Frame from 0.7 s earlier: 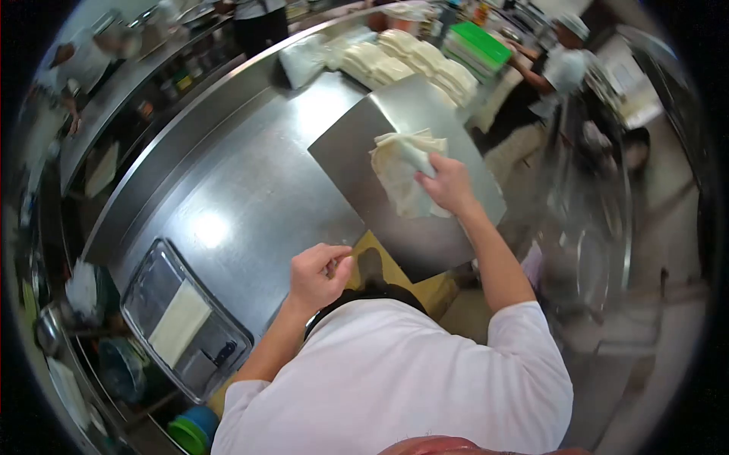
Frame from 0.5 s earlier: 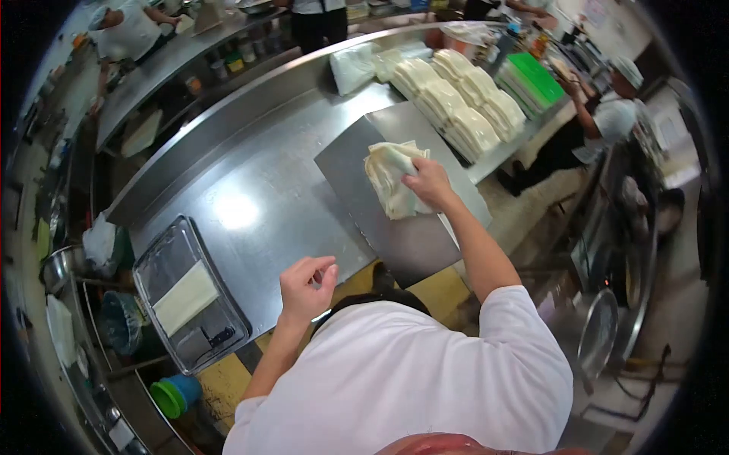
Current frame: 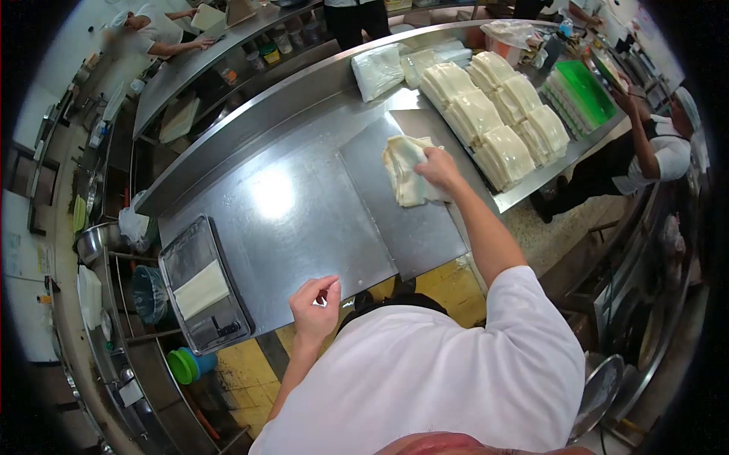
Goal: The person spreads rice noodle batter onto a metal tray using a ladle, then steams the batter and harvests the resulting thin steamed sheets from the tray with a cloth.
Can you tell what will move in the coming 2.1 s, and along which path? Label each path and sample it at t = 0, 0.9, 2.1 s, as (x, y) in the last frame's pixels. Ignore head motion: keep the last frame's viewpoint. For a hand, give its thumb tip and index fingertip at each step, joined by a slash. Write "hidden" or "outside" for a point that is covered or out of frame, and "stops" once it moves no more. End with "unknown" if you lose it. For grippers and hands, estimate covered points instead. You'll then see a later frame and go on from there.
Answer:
flat metal tray: (412, 193) (429, 242) hidden
off-white cloth: (409, 169) (426, 219) hidden
left hand: (335, 284)/(335, 279) (399, 355)/(400, 354) outside
right hand: (418, 167)/(425, 162) (421, 378)/(428, 378) outside

